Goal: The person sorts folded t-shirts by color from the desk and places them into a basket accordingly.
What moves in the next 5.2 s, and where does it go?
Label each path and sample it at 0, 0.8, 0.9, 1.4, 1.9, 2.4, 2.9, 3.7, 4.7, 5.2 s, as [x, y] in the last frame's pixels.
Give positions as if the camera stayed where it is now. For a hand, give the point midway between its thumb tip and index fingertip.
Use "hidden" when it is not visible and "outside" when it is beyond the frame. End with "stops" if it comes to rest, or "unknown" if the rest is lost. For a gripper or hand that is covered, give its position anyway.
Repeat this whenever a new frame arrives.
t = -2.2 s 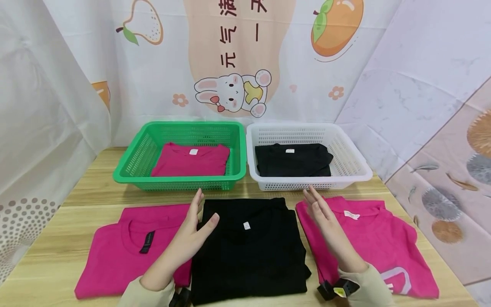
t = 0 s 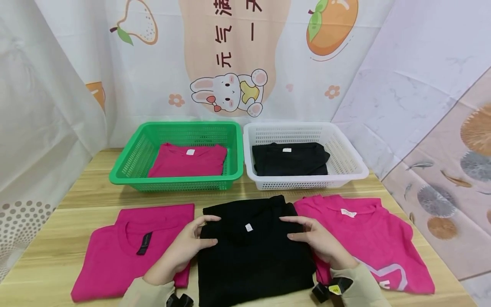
folded black t-shirt: [255, 251] [260, 232] [261, 225] [272, 199] [279, 179] [282, 169] [289, 158] [295, 146] stops
left hand: [215, 232] [211, 202] [211, 198] [219, 174] [225, 152] [239, 151] [249, 149] [258, 137] [261, 141] [260, 143]
right hand: [283, 229] [299, 215] [302, 209] [314, 185] [320, 160] [320, 143] [323, 130] [328, 120] [331, 127] [331, 129]

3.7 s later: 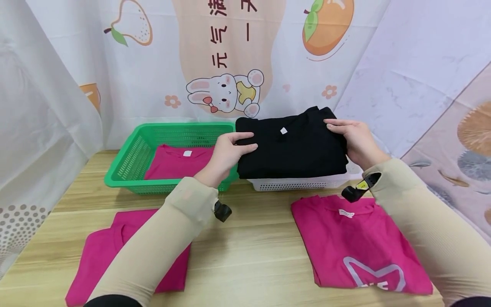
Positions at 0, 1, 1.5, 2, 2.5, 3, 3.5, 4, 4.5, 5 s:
folded black t-shirt: [291, 147] [292, 146] [292, 149] [289, 159] stops
left hand: [254, 138] [257, 142] [257, 143] [250, 142] [249, 144] [241, 153] [233, 169] [218, 185] [203, 199] [188, 211]
right hand: [324, 121] [327, 127] [328, 129] [328, 136] [323, 134] [311, 141] [294, 158] [280, 172] [266, 179] [250, 191]

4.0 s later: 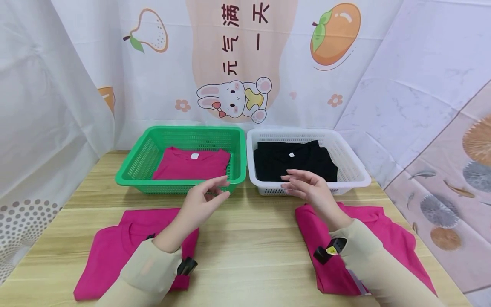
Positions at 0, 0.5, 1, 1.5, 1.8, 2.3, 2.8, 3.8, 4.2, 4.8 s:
pink t-shirt with black label: [134, 249] [134, 249] [134, 249] [134, 249] [134, 249] [134, 249] [134, 249] [149, 251] [156, 250] [173, 254]
left hand: [226, 186] [211, 200] [196, 211] [170, 221] [151, 221] [121, 229] [106, 232] [111, 233] [128, 231] [144, 239]
right hand: [286, 175] [272, 182] [257, 193] [242, 203] [234, 210] [217, 223] [206, 234] [205, 240] [205, 241] [202, 250]

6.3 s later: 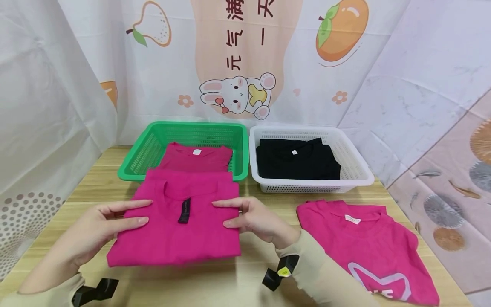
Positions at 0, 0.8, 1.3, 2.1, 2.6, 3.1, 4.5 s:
pink t-shirt with black label: [180, 218] [188, 183] [190, 168] [198, 148] [197, 143] [196, 149] [195, 162]
left hand: [143, 214] [153, 181] [156, 161] [166, 136] [164, 135] [165, 143] [157, 151]
right hand: [215, 216] [223, 180] [227, 164] [231, 143] [229, 139] [226, 145] [226, 153]

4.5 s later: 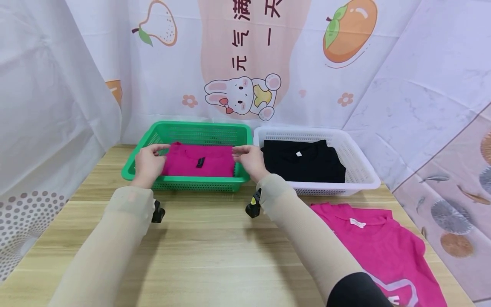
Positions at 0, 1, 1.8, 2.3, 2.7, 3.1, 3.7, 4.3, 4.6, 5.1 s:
left hand: [161, 151] [191, 144] [212, 161] [222, 174] [236, 183] [250, 191] [266, 206] [280, 219] [287, 222] [295, 230]
right hand: [231, 153] [234, 146] [251, 162] [266, 170] [280, 177] [292, 188] [315, 204] [352, 214] [374, 220] [403, 229]

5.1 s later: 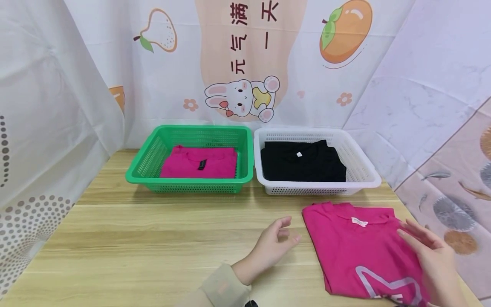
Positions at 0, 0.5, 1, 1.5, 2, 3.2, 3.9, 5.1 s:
pink t-shirt with star print: [372, 253] [372, 253] [364, 250] [343, 242] [327, 244] [318, 251] [307, 250] [283, 244]
left hand: [295, 229] [299, 236] [300, 240] [291, 235] [279, 229] [279, 234] [267, 238] [240, 232]

